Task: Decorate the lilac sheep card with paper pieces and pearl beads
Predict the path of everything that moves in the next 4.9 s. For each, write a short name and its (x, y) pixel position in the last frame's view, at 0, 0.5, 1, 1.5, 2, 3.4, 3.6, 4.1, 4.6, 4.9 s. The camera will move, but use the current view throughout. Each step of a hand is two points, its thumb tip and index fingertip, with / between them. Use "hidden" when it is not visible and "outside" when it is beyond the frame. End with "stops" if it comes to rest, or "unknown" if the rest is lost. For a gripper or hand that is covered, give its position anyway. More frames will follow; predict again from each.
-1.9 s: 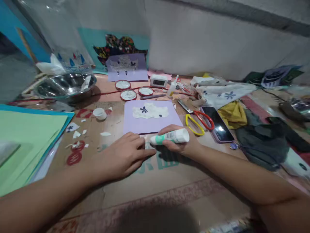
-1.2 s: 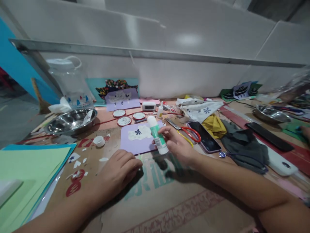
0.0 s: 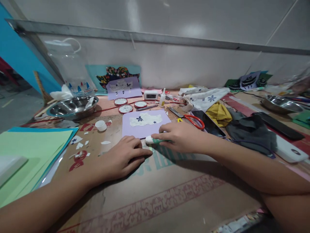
green and white glue stick: (156, 140) (161, 133) (158, 132) (187, 96) (170, 93) (156, 98) stops
lilac card with white sheep cutout: (146, 123) (146, 123) (146, 123) (146, 123) (146, 123) (146, 123) (146, 123) (146, 123) (145, 122) (150, 136)
small white paper strip (first sheep leg): (150, 148) (150, 147) (151, 147) hidden hidden (144, 128) (146, 127) (148, 123) (149, 120) (153, 120)
left hand: (144, 158)/(153, 155) (144, 158)/(153, 154) (144, 158)/(153, 155) (142, 155)/(151, 148) (141, 148)/(143, 153) (135, 138)/(142, 130) (138, 143)/(146, 125) (142, 149)/(150, 129) (131, 137)/(133, 133) (134, 155)/(138, 156)
right hand: (162, 142)/(154, 138) (164, 138)/(154, 131) (161, 140)/(153, 133) (182, 100)/(185, 92) (166, 97)/(169, 88) (150, 128)/(145, 130) (148, 128)/(149, 129) (149, 128)/(149, 129) (155, 123)/(156, 125) (158, 125)/(158, 126)

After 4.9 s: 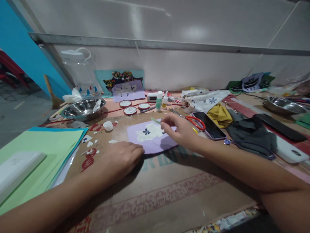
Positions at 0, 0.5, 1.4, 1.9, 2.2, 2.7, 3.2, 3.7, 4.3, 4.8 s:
lilac card with white sheep cutout: (153, 136) (157, 143) (155, 146) stops
small white paper strip (first sheep leg): (155, 120) (155, 134) (153, 139) (149, 149) (149, 151) (149, 150) (150, 152) stops
left hand: (139, 153)/(142, 154) (143, 151)/(146, 134) (142, 142)/(141, 125) (142, 138)/(141, 125) (133, 139)/(137, 130) (146, 143)/(144, 148) (148, 144)/(144, 151) (148, 145)/(144, 151) (143, 145)/(144, 143) (143, 146)/(144, 146)
right hand: (161, 125)/(161, 126) (160, 137)/(160, 138) (159, 142)/(159, 144) (157, 153)/(157, 154) (157, 153)/(157, 152) (157, 154)/(156, 153) (156, 150)/(151, 149) (156, 156)/(153, 154) (157, 156)/(154, 156) (153, 153)/(152, 155)

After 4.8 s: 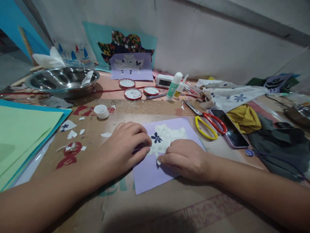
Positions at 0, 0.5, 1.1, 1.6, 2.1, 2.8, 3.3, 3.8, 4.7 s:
left hand: (149, 147)/(150, 147) (149, 150)/(154, 153) (151, 152)/(156, 155) (151, 152)/(155, 156) (149, 152)/(153, 154) (151, 155)/(158, 157) (152, 156)/(158, 156) (149, 172)/(165, 171) (144, 144)/(145, 144)
right hand: (164, 162)/(161, 162) (164, 163)/(162, 163) (164, 166)/(162, 166) (165, 164)/(162, 167) (166, 165)/(162, 167) (164, 167)/(163, 169) (169, 189)/(167, 180) (169, 139)/(169, 152) (186, 124)/(175, 138)

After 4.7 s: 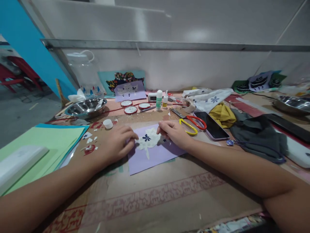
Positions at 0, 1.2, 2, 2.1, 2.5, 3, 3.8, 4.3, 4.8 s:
left hand: (135, 140)/(137, 141) (144, 102)/(143, 101) (148, 108)/(148, 105) (148, 107)/(148, 105) (150, 107)/(150, 105) (157, 101)/(153, 108) (145, 102)/(145, 104) (145, 105)/(144, 102) (145, 106)/(145, 103)
right hand: (158, 121)/(157, 134) (153, 126)/(154, 131) (153, 132)/(151, 136) (153, 132)/(151, 136) (153, 134)/(151, 137) (155, 126)/(153, 132) (156, 124)/(154, 128) (153, 130)/(151, 134) (153, 132)/(150, 135)

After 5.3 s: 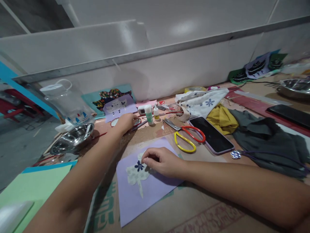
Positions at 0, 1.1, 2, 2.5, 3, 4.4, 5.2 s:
green and white glue stick: (149, 115) (149, 115) (149, 115) (149, 115) (149, 115) hidden (136, 166)
lilac card with white sheep cutout: (146, 176) (146, 176) (146, 176) (151, 174) (148, 154) (118, 168) (118, 168)
small white paper strip (second sheep leg): hidden hidden (129, 168) (127, 166) (125, 169) (134, 190) (132, 191)
left hand: (138, 123)/(137, 119) (139, 115)/(137, 117) (127, 165)/(134, 163) (126, 164)/(133, 157) (123, 168)/(132, 160) (132, 187)/(136, 184) (129, 181)/(125, 170)
right hand: (143, 161)/(141, 164) (144, 161)/(142, 165) (156, 158)/(149, 148) (163, 152)/(154, 138) (159, 134)/(161, 133) unknown

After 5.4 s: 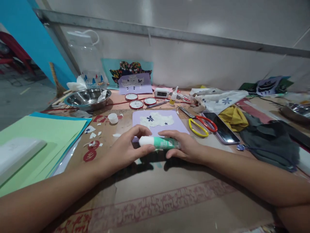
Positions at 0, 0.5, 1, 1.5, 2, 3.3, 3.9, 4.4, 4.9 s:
green and white glue stick: (159, 143) (166, 143) (174, 131) (171, 140) (172, 140) (172, 142) (171, 143) (173, 146) (175, 135)
small white paper strip (second sheep leg): (157, 151) (157, 151) (153, 150) (150, 151) (151, 151) (151, 151) (151, 150) (153, 148) (153, 147)
left hand: (153, 145)/(149, 135) (154, 144)/(150, 139) (151, 158)/(157, 156) (151, 162)/(158, 157) (150, 161)/(158, 157) (151, 161)/(157, 157) (150, 161)/(157, 158) (147, 146)/(153, 142) (147, 148)/(150, 146)
right hand: (165, 157)/(157, 134) (170, 169)/(158, 138) (170, 130)/(167, 129) (164, 146)/(161, 139) (166, 145)/(163, 138) (165, 148)/(163, 140) (165, 148)/(162, 140) (166, 153)/(161, 145) (170, 137)/(166, 135)

